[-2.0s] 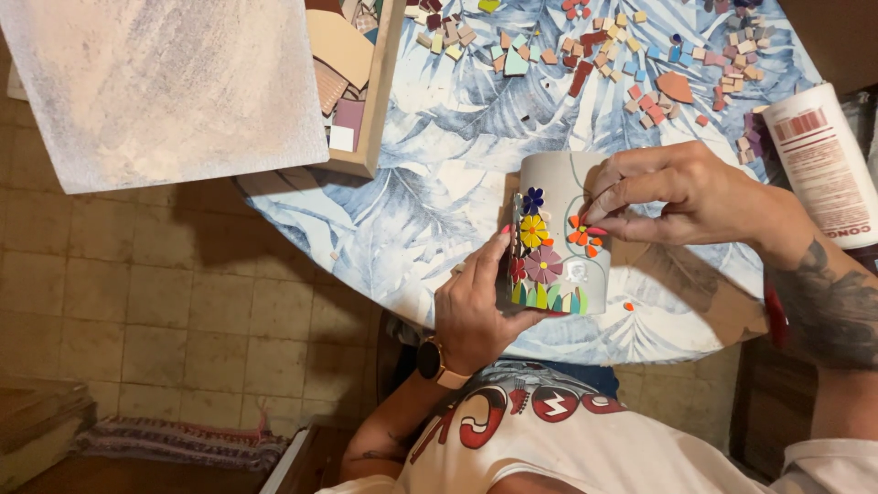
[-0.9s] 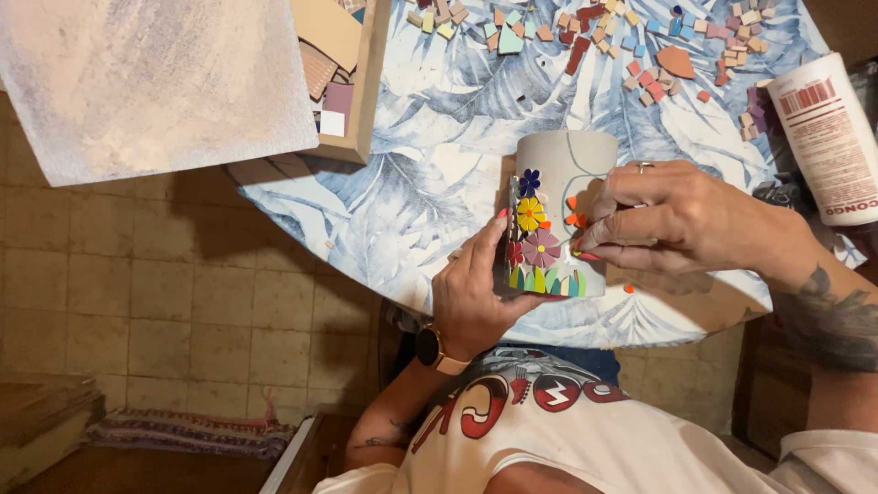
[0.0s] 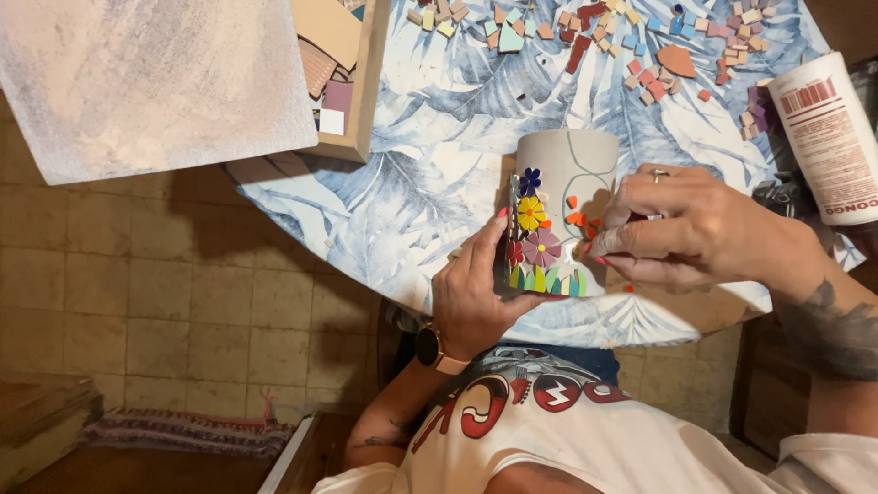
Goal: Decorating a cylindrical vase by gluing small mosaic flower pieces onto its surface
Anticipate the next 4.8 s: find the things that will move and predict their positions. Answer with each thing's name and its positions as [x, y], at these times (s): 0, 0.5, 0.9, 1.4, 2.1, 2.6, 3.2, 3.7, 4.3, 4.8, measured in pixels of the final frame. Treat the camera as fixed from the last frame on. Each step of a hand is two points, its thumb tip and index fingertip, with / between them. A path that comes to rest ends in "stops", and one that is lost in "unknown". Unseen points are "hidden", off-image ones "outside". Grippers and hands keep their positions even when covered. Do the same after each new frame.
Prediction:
left hand: [559, 296]/[498, 216] [561, 298]/[501, 217] [559, 300]/[503, 219] [565, 311]/[505, 235] [553, 304]/[499, 221] stops
right hand: [613, 265]/[597, 249] [612, 195]/[599, 179] [706, 248]/[705, 240] [633, 306]/[646, 295] [683, 239]/[695, 223] [651, 237]/[657, 226] [671, 227]/[674, 213] [621, 230]/[627, 224] [600, 231]/[602, 221] [608, 237]/[608, 225]

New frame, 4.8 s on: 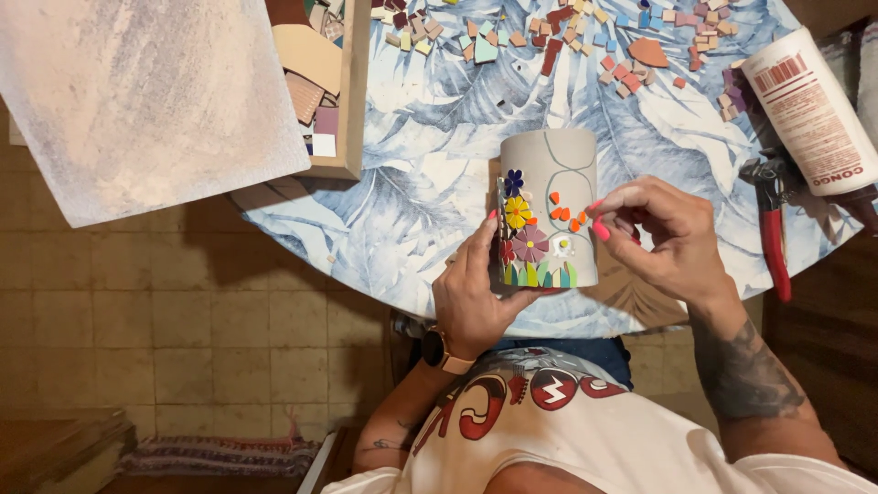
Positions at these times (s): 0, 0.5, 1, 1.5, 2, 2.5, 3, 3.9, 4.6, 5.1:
orange mosaic petal: [583, 217] [582, 218] [560, 246] [554, 246] stops
right hand: [595, 226]/[595, 214] [588, 220]/[591, 213] [568, 254]/[570, 241] [561, 254]/[562, 236] [606, 245]/[592, 244] [570, 247]/[572, 238] [571, 246]/[572, 239] [582, 260]/[569, 251] [566, 248]/[568, 234] [561, 249]/[561, 237]

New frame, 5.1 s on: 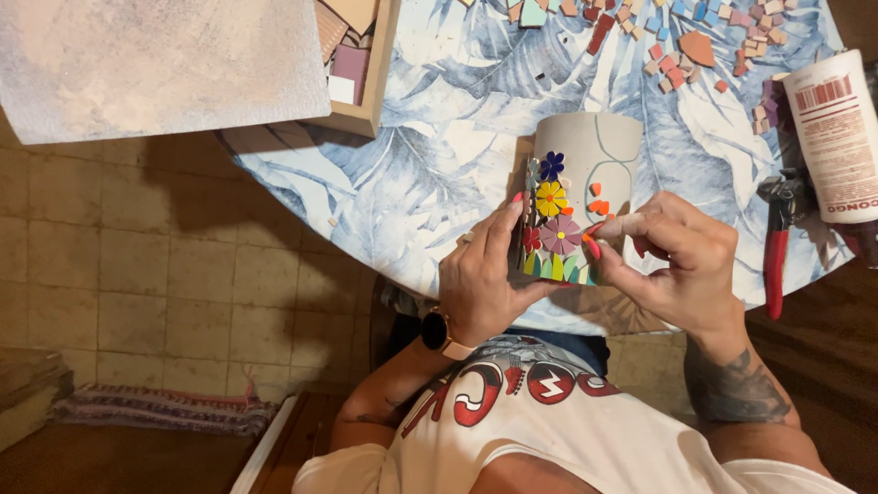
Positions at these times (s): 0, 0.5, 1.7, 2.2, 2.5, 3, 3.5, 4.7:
right hand: [595, 242]/[599, 230] [594, 240]/[599, 230] [618, 237]/[611, 232] [620, 228]/[609, 228] [617, 230]/[609, 232] [631, 238]/[620, 235] [625, 236]/[617, 234] [672, 225]/[678, 205]

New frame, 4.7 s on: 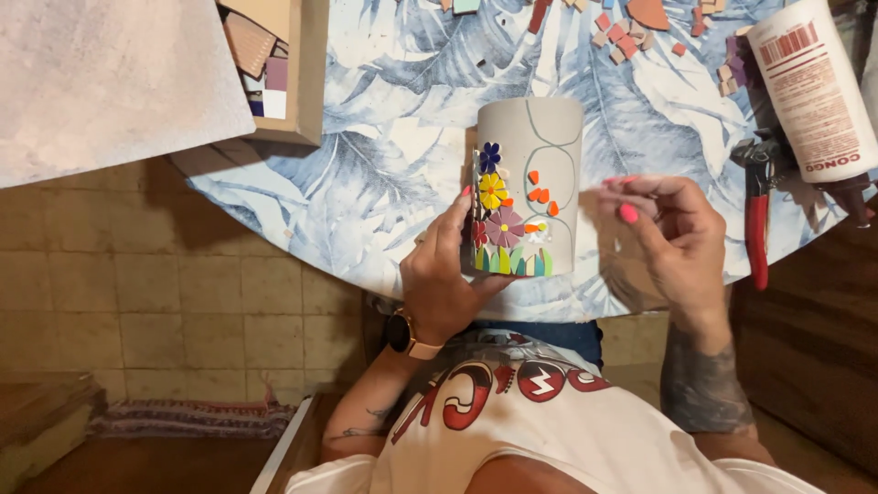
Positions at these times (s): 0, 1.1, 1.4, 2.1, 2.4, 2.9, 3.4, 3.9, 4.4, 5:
orange mosaic petal: [553, 209] [553, 208] [555, 246] [532, 241] stops
left hand: [525, 275]/[463, 195] [520, 262]/[463, 191] [520, 274]/[460, 194] [511, 267]/[461, 196] [511, 272]/[461, 195] [511, 266]/[462, 190] stops
right hand: [623, 209]/[627, 188] [553, 213]/[564, 199] [565, 244]/[565, 235] [541, 244]/[547, 235] [551, 252]/[552, 244] [541, 252]/[532, 247] [552, 261]/[548, 255] [554, 255]/[548, 249] [545, 253]/[539, 249] [545, 252]/[539, 248]

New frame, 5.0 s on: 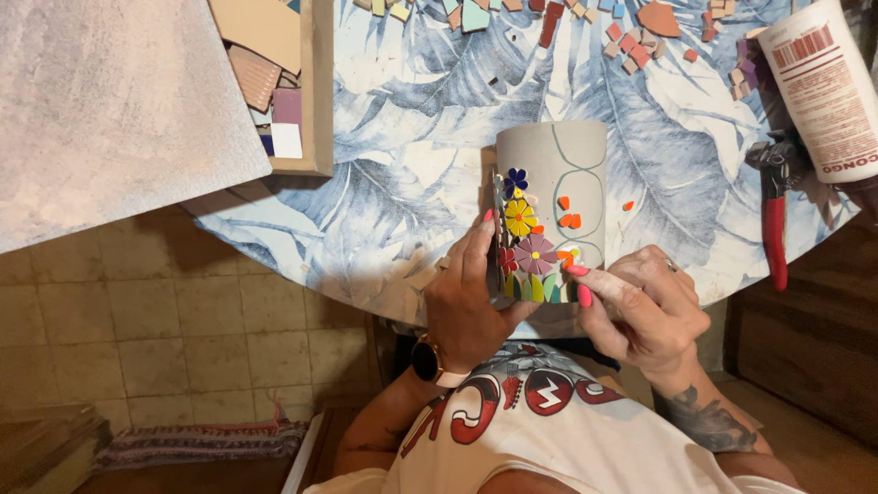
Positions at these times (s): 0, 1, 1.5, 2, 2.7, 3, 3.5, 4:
orange mosaic petal: [564, 203] [564, 203] [564, 203] [564, 203] [560, 210] [589, 182] [586, 264] [578, 268]
left hand: [542, 286]/[489, 219] [544, 295]/[487, 222] [559, 300]/[493, 225] [556, 299]/[490, 224] [548, 301]/[482, 230] [550, 299]/[485, 226] [548, 288]/[490, 221] [554, 288]/[490, 220]
right hand: [583, 282]/[577, 277] [680, 243]/[664, 237] [654, 223]/[657, 209] [638, 204]/[636, 203] [582, 212]/[547, 214] [605, 197]/[593, 191] [589, 272]/[602, 263] [597, 276]/[605, 264]

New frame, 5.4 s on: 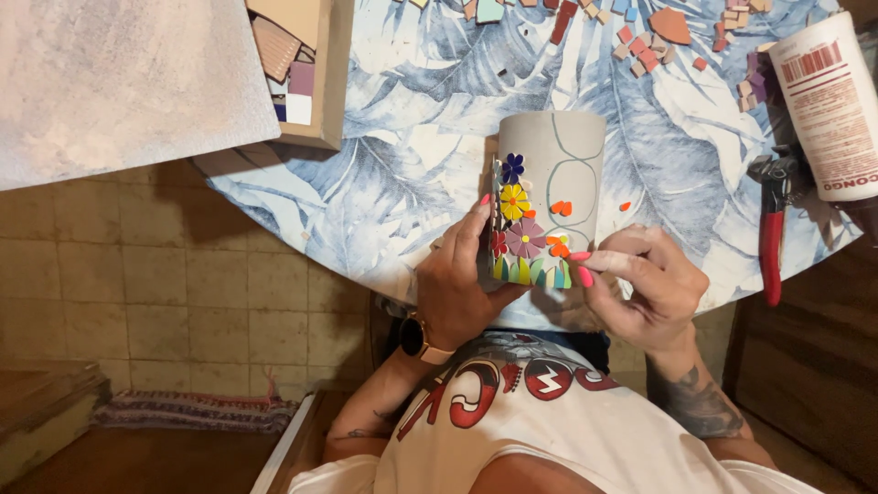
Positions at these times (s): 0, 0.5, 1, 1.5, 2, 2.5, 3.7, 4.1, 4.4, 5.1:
orange mosaic petal: [624, 206] [624, 206] [624, 206] [624, 206] [628, 207] [610, 225] [571, 244] stops
right hand: [581, 264]/[587, 261] [581, 265]/[582, 261] [615, 252]/[611, 253] [637, 213]/[650, 206] [631, 218]/[641, 203] [606, 236]/[617, 231] [579, 249]/[588, 240] [577, 252]/[589, 241] [583, 255]/[591, 246] [578, 266]/[578, 266]

